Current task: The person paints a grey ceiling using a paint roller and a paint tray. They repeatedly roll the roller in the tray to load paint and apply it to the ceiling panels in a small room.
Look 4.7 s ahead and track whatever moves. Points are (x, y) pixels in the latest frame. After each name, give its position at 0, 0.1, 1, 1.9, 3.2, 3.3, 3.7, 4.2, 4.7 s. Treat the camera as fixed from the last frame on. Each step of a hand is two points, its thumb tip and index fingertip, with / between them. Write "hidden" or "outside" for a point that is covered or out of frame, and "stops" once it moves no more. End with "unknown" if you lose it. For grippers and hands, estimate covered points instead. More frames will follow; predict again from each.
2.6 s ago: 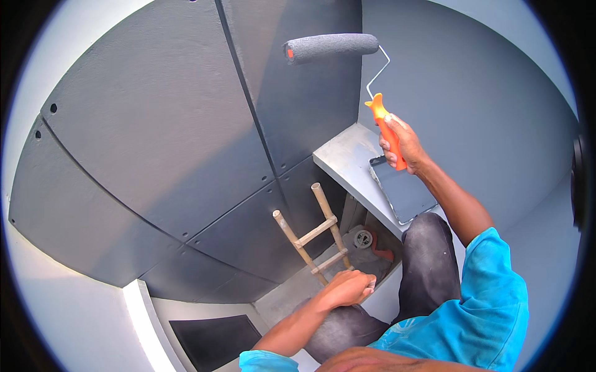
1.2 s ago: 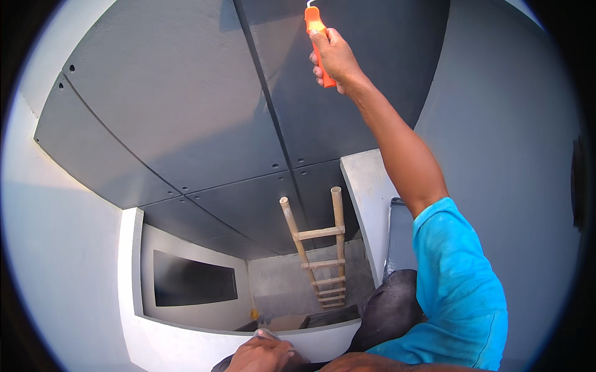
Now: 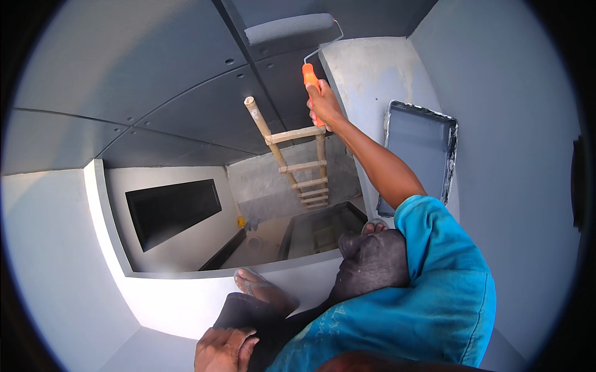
paint roller with orange handle: (308, 71) (308, 76) (301, 75) (295, 43) hidden hidden outside (321, 54) (320, 68)
left hand: (256, 342)/(250, 334) (255, 341)/(250, 333) (254, 340)/(250, 330) (258, 337)/(252, 328) (260, 324)/(257, 311) (258, 325)/(255, 311) (256, 329)/(253, 318) (253, 324)/(248, 312) (252, 322)/(245, 310)
right hand: (306, 86)/(308, 89) (305, 91)/(307, 94) (299, 91)/(302, 96) (293, 62)/(296, 68) unknown

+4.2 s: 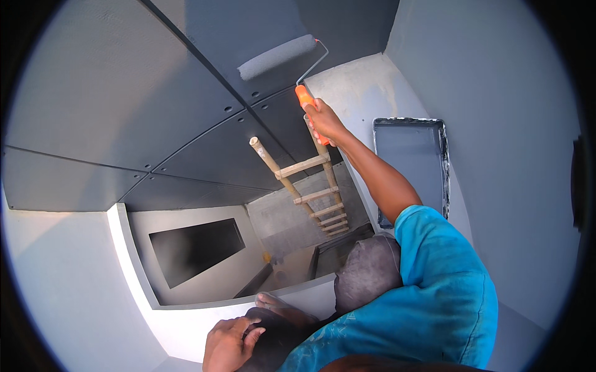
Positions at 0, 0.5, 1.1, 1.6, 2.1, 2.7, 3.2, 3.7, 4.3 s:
paint roller with orange handle: (302, 91) (307, 103) (278, 31) outside hidden outside outside outside hidden
left hand: (263, 331)/(258, 321) (262, 329)/(256, 319) (254, 322)/(252, 315) (259, 296)/(255, 289) (255, 287)/(250, 281) (266, 319)/(262, 307) (265, 318)/(261, 308) (256, 318)/(254, 311) (247, 310)/(243, 298)
right hand: (303, 104)/(306, 111) (308, 113)/(311, 120) (286, 49)/(288, 59) outside unknown

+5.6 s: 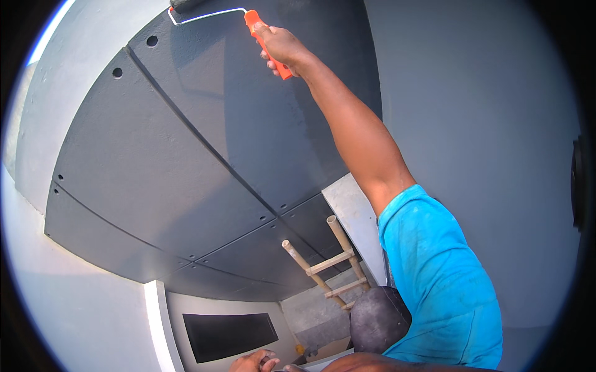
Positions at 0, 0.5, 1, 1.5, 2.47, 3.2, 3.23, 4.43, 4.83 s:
paint roller with orange handle: (251, 18) (261, 33) (285, 70) (280, 51) hidden (293, 58) (295, 60) (342, 47) (335, 37)
left hand: (272, 362)/(270, 356) (268, 357)/(264, 352) (270, 357)/(274, 361) (269, 361)/(267, 355) (267, 356)/(272, 360) (277, 358)/(275, 353) (277, 358)/(275, 353) (232, 370)/(228, 366) outside
right hand: (259, 29)/(259, 49) (265, 42)/(264, 62) (290, 78)/(290, 96) (287, 62)/(289, 80) unknown

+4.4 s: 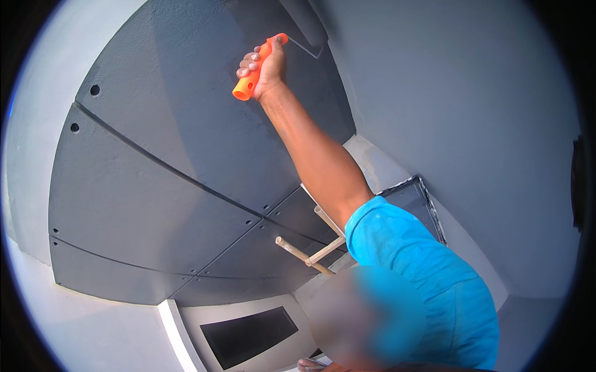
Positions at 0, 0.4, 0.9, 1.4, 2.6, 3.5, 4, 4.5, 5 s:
paint roller with orange handle: (280, 40) (272, 31) (238, 59) (231, 55) (266, 148) (276, 159) (308, 191) (316, 202) (310, 196)
left hand: outside/(242, 371) outside outside/(247, 369) (257, 371)/(251, 367) (258, 366)/(257, 362) (258, 371)/(259, 369) outside stops
right hand: (282, 39)/(258, 50) (275, 30)/(252, 40) (241, 56)/(217, 74) (231, 54)/(206, 72) (266, 157)/(274, 160) (278, 167)/(284, 173) (308, 197)/(314, 200) (316, 207)/(322, 210) (311, 201)/(317, 206)

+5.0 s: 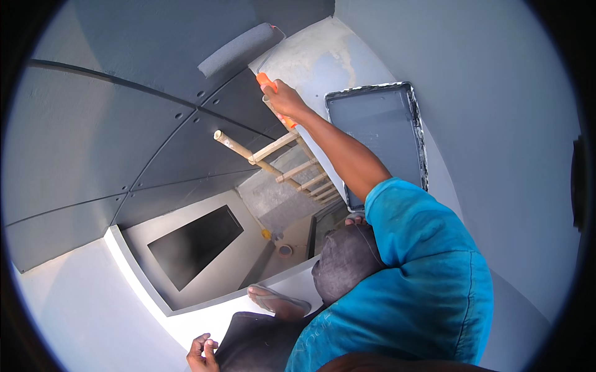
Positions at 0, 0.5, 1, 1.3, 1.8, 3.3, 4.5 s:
paint roller with orange handle: (262, 78) (252, 42) outside outside (270, 31) (274, 58) (284, 74)
left hand: (208, 340)/(209, 334) (208, 333)/(210, 330) (207, 327)/(209, 323) (205, 327)/(208, 325) (205, 326)/(208, 324) (204, 332)/(205, 327) (202, 332)/(204, 328)
right hand: (263, 85)/(270, 93) (252, 52)/(260, 61) outside outside (269, 46)/(275, 54) (282, 67)/(282, 80) (290, 80)/(290, 92)

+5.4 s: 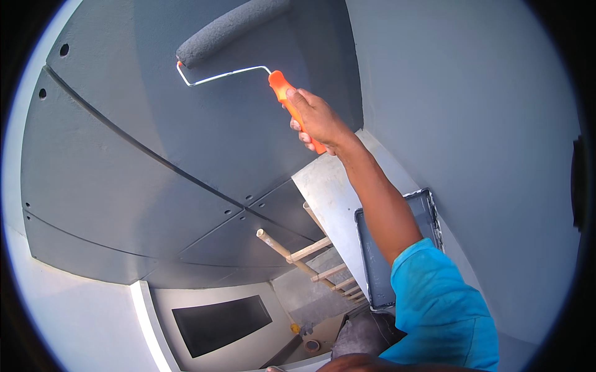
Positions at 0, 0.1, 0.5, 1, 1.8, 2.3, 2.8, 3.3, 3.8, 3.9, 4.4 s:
paint roller with orange handle: (277, 79) (261, 60) (264, 54) (328, 148) (337, 169) (330, 118) (294, 22) (306, 56) (306, 11) (310, 28) (311, 8)
right hand: (285, 90)/(281, 111) (274, 71)/(271, 92) (279, 66)/(278, 88) (336, 156)/(336, 169) (345, 177)/(344, 187) (341, 127)/(337, 144) (308, 31)/(301, 56) (317, 62)/(307, 85) (322, 19)/(312, 44) (323, 32)/(312, 57) (326, 16)/(317, 42)

